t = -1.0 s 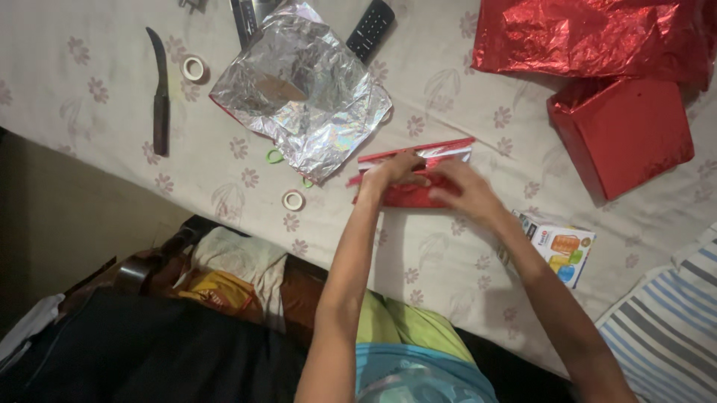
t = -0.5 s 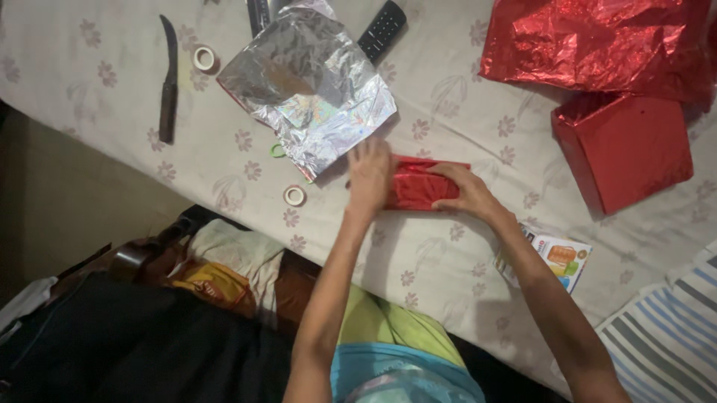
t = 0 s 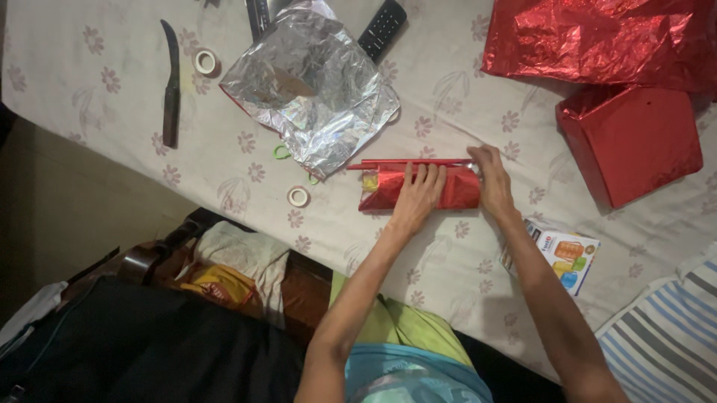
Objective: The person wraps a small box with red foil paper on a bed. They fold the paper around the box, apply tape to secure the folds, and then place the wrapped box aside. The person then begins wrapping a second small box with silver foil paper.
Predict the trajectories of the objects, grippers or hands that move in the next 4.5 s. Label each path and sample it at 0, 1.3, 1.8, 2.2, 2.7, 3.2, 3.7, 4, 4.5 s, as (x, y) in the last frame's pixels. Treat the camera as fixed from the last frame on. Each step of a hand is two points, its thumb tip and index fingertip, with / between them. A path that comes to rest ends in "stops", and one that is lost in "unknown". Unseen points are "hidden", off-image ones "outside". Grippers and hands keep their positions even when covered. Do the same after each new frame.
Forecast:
red foil wrapping sheet with silver inside: (419, 186) (415, 214) (419, 224) (413, 235) (420, 229) (422, 216) (422, 218) (424, 214) (422, 207)
small yellow box: (394, 184) (413, 219) (423, 244) (421, 241) (421, 225) (425, 211) (429, 213) (428, 213) (426, 203)
left hand: (431, 193)/(440, 164) (440, 239)/(448, 216) (422, 271)/(435, 227) (415, 266)/(422, 222) (406, 241)/(426, 205) (410, 229)/(430, 193) (416, 227)/(434, 193) (413, 249)/(422, 228) (411, 220)/(429, 205)
right hand: (478, 170)/(472, 152) (474, 185)/(472, 178) (475, 207)/(484, 198) (451, 234)/(452, 208) (432, 254)/(433, 240) (417, 270)/(425, 244) (430, 263)/(430, 242) (443, 249)/(448, 238) (444, 229)/(457, 218)

